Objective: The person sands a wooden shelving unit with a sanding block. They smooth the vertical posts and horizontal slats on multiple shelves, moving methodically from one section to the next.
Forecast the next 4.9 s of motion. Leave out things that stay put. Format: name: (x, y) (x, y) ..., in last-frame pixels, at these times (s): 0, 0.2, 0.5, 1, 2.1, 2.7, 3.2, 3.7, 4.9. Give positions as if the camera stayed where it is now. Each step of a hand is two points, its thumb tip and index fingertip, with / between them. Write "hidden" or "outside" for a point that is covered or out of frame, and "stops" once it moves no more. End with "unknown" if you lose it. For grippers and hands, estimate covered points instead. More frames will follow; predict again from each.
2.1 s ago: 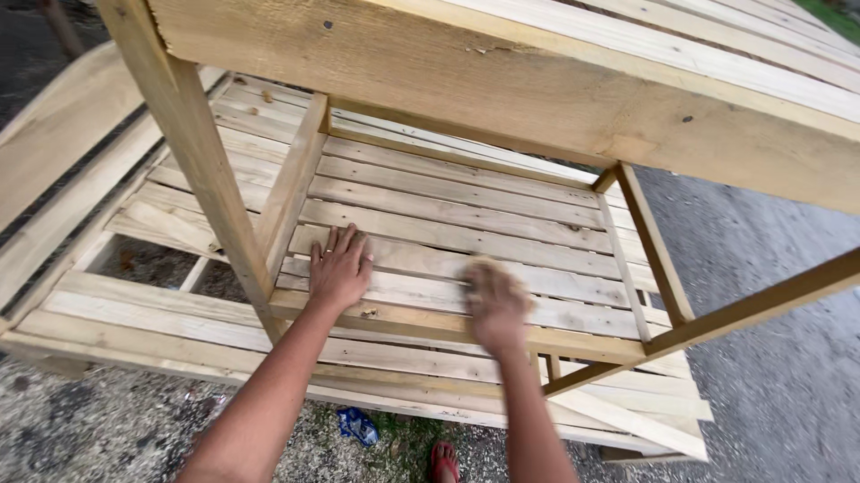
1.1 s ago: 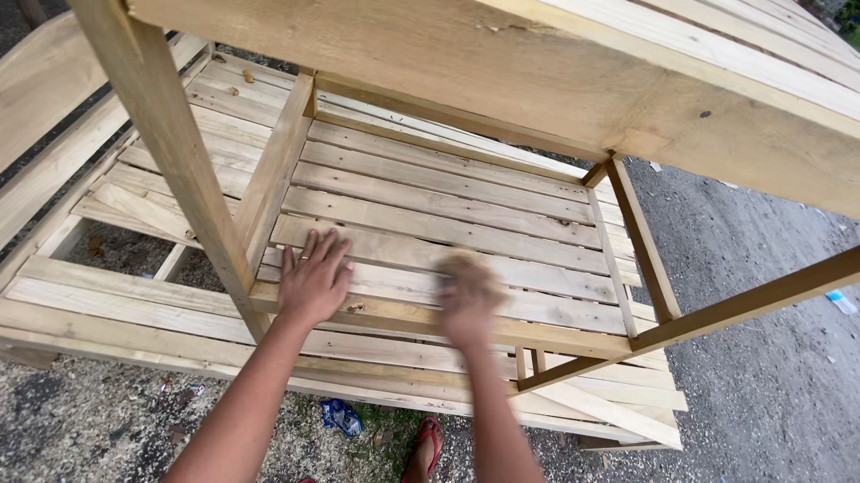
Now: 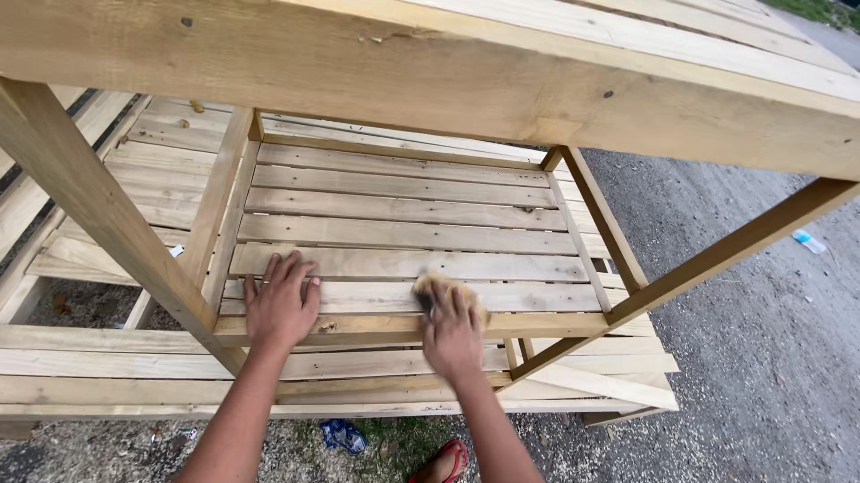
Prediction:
tan and black sandpaper pad: (449, 299) (454, 261) (452, 278) (455, 274) (419, 298) (385, 292) (327, 303) (490, 291) (564, 317)
left hand: (314, 282)/(311, 265) (309, 281)/(305, 261) (368, 286)/(351, 255) (393, 291)/(380, 258) (290, 274)/(303, 254) (291, 264)/(297, 249) (286, 265)/(296, 254) (307, 274)/(314, 268) (313, 288)/(306, 267)
right hand: (424, 318)/(431, 286) (429, 277)/(437, 248) (425, 297)/(434, 264) (429, 287)/(440, 254) (397, 318)/(392, 283) (369, 318)/(362, 284) (297, 338)/(300, 306) (464, 288)/(471, 263) (530, 305)/(540, 284)

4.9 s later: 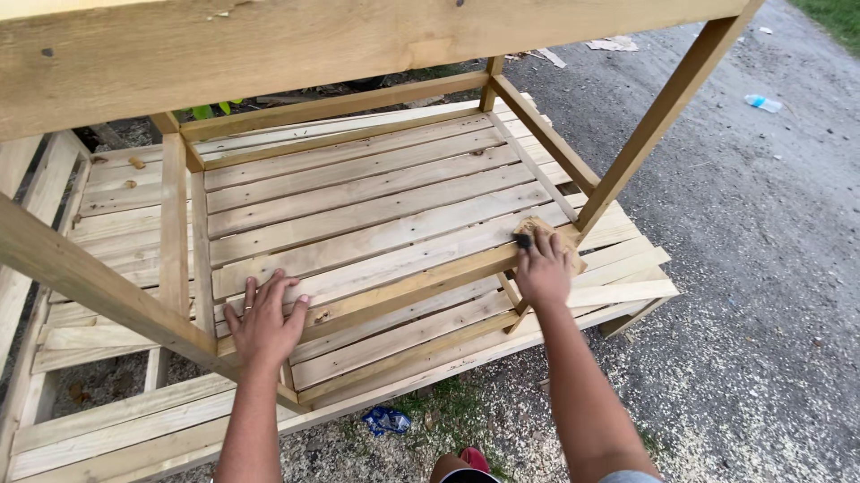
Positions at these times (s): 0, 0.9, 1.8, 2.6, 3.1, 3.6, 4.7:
tan and black sandpaper pad: (547, 244) (427, 264) (513, 226) (505, 201) (504, 204) (501, 214) (449, 237)
left hand: (306, 294)/(293, 278) (389, 256)/(380, 237) (372, 266)/(356, 244) (375, 270)/(358, 247) (372, 259)/(361, 243) (372, 259)/(365, 245) (394, 256)/(380, 235)
right hand: (513, 244)/(516, 222) (419, 289)/(411, 269) (485, 239)/(493, 210) (473, 208)/(478, 181) (475, 216)/(477, 191) (480, 237)/(473, 210) (435, 253)/(427, 232)

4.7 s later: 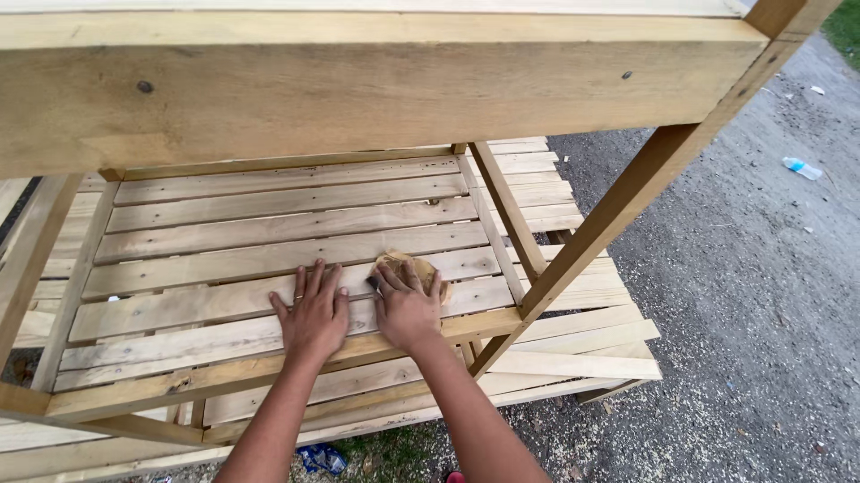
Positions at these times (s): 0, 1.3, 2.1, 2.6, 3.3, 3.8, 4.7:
tan and black sandpaper pad: (408, 278) (397, 330) (455, 296) (425, 297) (351, 300) (348, 297) (360, 297)
left hand: (344, 291)/(335, 264) (335, 289)/(327, 269) (353, 292)/(341, 264) (349, 288)/(342, 261) (345, 288)/(347, 280) (338, 312)/(334, 300) (360, 301)/(355, 293)
right hand: (388, 294)/(387, 267) (382, 360)/(377, 328) (431, 313)/(435, 283) (406, 318)/(401, 304) (367, 282)/(360, 280) (353, 291)/(356, 270) (369, 291)/(373, 275)

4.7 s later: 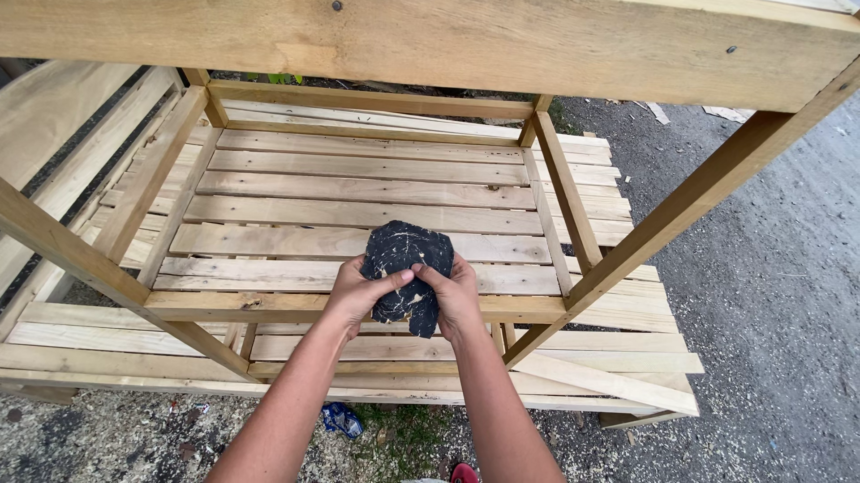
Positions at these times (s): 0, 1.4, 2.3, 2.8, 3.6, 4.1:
tan and black sandpaper pad: (407, 270) (282, 221) (366, 248) (194, 253) (187, 258) (337, 250)
left hand: (407, 273)/(403, 266) (305, 242)/(291, 227) (373, 273)/(373, 248) (229, 263)/(212, 234) (219, 265)/(193, 236) (346, 279)/(339, 249)
right hand: (417, 265)/(423, 252) (463, 268)/(463, 243) (456, 256)/(460, 238) (431, 263)/(441, 236) (432, 263)/(442, 230) (446, 265)/(450, 236)

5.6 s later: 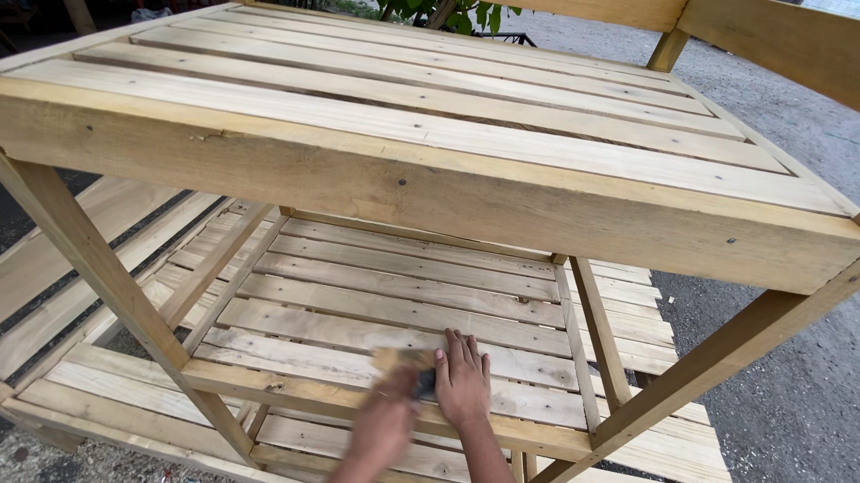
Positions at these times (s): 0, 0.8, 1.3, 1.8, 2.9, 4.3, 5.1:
tan and black sandpaper pad: (404, 370) (387, 350) (402, 345) (227, 332) (430, 348) (458, 326) (454, 332)
left hand: (412, 404)/(411, 376) (382, 387)/(390, 358) (404, 375)/(410, 345) (253, 348)/(239, 320) (427, 388)/(437, 379) (463, 344)/(467, 323) (461, 352)/(464, 326)
right hand: (440, 352)/(451, 329) (442, 349)/(450, 329) (458, 346)/(462, 327) (463, 344)/(464, 327) (468, 348)/(463, 336) (480, 354)/(482, 335) (479, 349)/(492, 326)

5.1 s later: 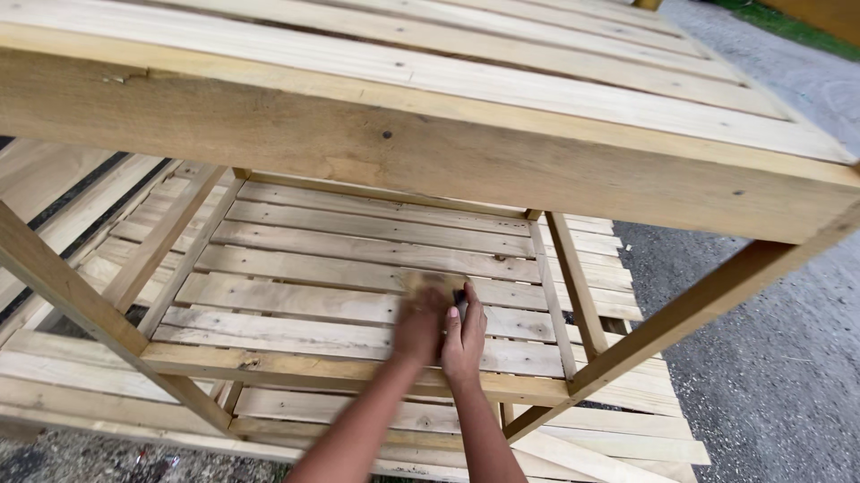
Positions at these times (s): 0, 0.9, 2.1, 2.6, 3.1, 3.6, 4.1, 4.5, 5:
tan and black sandpaper pad: (430, 293) (479, 312) (500, 321) (498, 322) (477, 329) (450, 327) (435, 337) (469, 303) (465, 325)
left hand: (438, 312)/(440, 286) (465, 330)/(463, 346) (470, 317)/(467, 318) (469, 315)/(460, 318) (405, 291)/(399, 274) (381, 301)/(373, 275) (382, 302)/(375, 281) (380, 307)/(375, 286) (384, 311)/(376, 280)
right hand: (457, 308)/(469, 285) (537, 313)/(536, 295) (518, 310)/(507, 305) (475, 333)/(489, 312) (454, 344)/(463, 309) (428, 350)/(432, 314) (422, 362)/(415, 336) (447, 323)/(446, 294) (439, 340)/(438, 311)

